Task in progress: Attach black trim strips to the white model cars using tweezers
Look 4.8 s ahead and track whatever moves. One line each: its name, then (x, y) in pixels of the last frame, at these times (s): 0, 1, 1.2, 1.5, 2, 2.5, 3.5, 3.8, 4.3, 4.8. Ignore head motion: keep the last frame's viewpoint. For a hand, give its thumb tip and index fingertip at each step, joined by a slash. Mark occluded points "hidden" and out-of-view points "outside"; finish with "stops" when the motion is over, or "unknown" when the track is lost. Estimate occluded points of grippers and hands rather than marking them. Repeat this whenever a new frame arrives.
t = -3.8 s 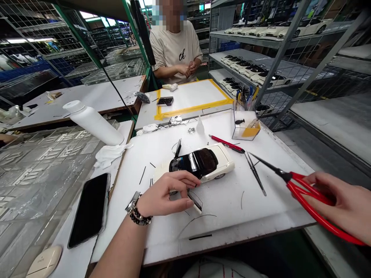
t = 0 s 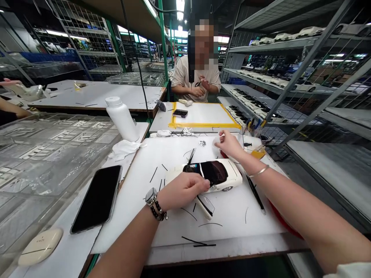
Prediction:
metal tweezers: (255, 193) (268, 195) (252, 200) (242, 198) (241, 198) (236, 207) (232, 206) (232, 203) (211, 174) (222, 165)
left hand: (212, 180)/(212, 193) (211, 182)/(208, 191) (211, 182)/(207, 191) (211, 183)/(207, 192) (209, 185)/(205, 194) (215, 209)/(207, 191) (221, 220)/(207, 191) (220, 219)/(207, 192) (209, 193)/(198, 189) (186, 164)/(185, 166)
right hand: (214, 141)/(218, 137) (258, 192)/(262, 197) (241, 192)/(249, 198) (232, 190)/(239, 197) (228, 189)/(237, 196) (228, 198)/(233, 204) (224, 198)/(231, 206) (224, 197)/(232, 202) (212, 181)/(210, 178) (214, 173)/(216, 173)

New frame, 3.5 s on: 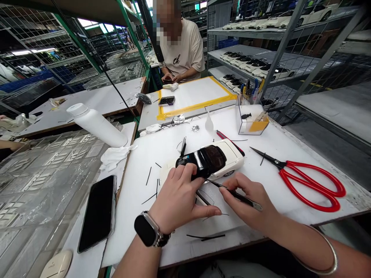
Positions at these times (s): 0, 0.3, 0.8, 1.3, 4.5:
white model car with black roof: (204, 162) (204, 162) (195, 164) (195, 167) (203, 165)
metal tweezers: (235, 195) (233, 191) (204, 164) (213, 151) (257, 176)
left hand: (223, 214)/(205, 183) (221, 214)/(205, 184) (204, 189)/(192, 185) (171, 161)/(169, 165) (176, 163)/(176, 169)
right hand: (224, 188)/(233, 196) (223, 187)/(232, 192) (206, 172)/(203, 170) (206, 164)/(207, 164) (273, 149)/(289, 147)

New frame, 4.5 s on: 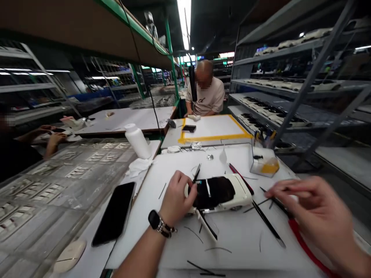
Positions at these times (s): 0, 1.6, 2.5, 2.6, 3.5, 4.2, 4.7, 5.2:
white model car with black roof: (214, 193) (218, 193) (213, 193) (214, 195) (210, 204) (207, 199) (204, 186) (200, 187)
metal tweezers: (268, 222) (268, 222) (268, 222) (268, 222) (268, 222) (265, 219) (254, 194) (216, 208)
left hand: (193, 185)/(192, 189) (216, 206)/(213, 180) (219, 213)/(220, 180) (213, 215)/(222, 184) (222, 206)/(188, 180) (212, 222)/(197, 178) (193, 203)/(200, 166) (193, 202)/(197, 169)
right hand: (278, 193)/(291, 194) (312, 150)/(326, 152) (284, 228)/(260, 225) (283, 226)/(262, 225) (282, 226)/(264, 226) (271, 222)/(271, 230) (251, 197)/(254, 200) (219, 209)/(216, 212)

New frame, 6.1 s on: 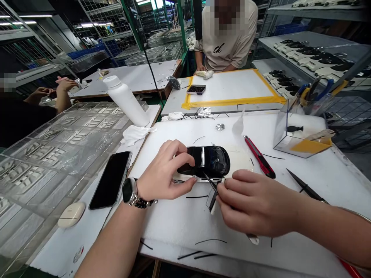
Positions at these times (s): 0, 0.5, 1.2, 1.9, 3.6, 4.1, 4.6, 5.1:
metal tweezers: (223, 198) (223, 193) (227, 206) (239, 166) (242, 129) (245, 127) (248, 153) (245, 159)
left hand: (194, 175)/(194, 166) (190, 170)/(189, 168) (199, 170)/(197, 173) (203, 190)/(197, 191) (192, 174)/(194, 180) (193, 173)/(194, 179) (192, 165)/(191, 170) (188, 167)/(188, 169)
right hand: (226, 209)/(225, 209) (224, 196)/(220, 197) (234, 228)/(242, 234) (228, 169)/(233, 169) (231, 130)/(241, 129) (234, 128)/(247, 128) (241, 151)/(256, 153) (240, 157)/(255, 159)

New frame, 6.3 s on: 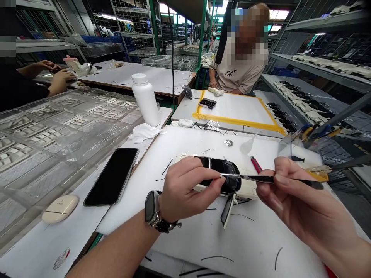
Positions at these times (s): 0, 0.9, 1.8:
metal tweezers: (271, 180) (280, 185) (284, 174)
left hand: (219, 177)/(220, 179) (221, 176)/(220, 181) (214, 183)/(217, 181)
right hand: (275, 177)/(285, 180) (282, 187)/(291, 184) (281, 174)/(295, 177)

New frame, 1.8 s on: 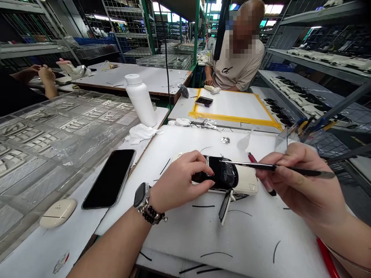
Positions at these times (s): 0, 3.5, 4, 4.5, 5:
red-handled scissors: (326, 256) hidden (334, 252) stops
small translucent glue bottle: (244, 143) (244, 143) (244, 143) (254, 140) (252, 181)
metal tweezers: (278, 168) (289, 208) stops
left hand: (210, 181)/(213, 178) (213, 225)/(203, 230) (209, 211)/(193, 222) (198, 195)/(186, 208) (198, 191)/(185, 204)

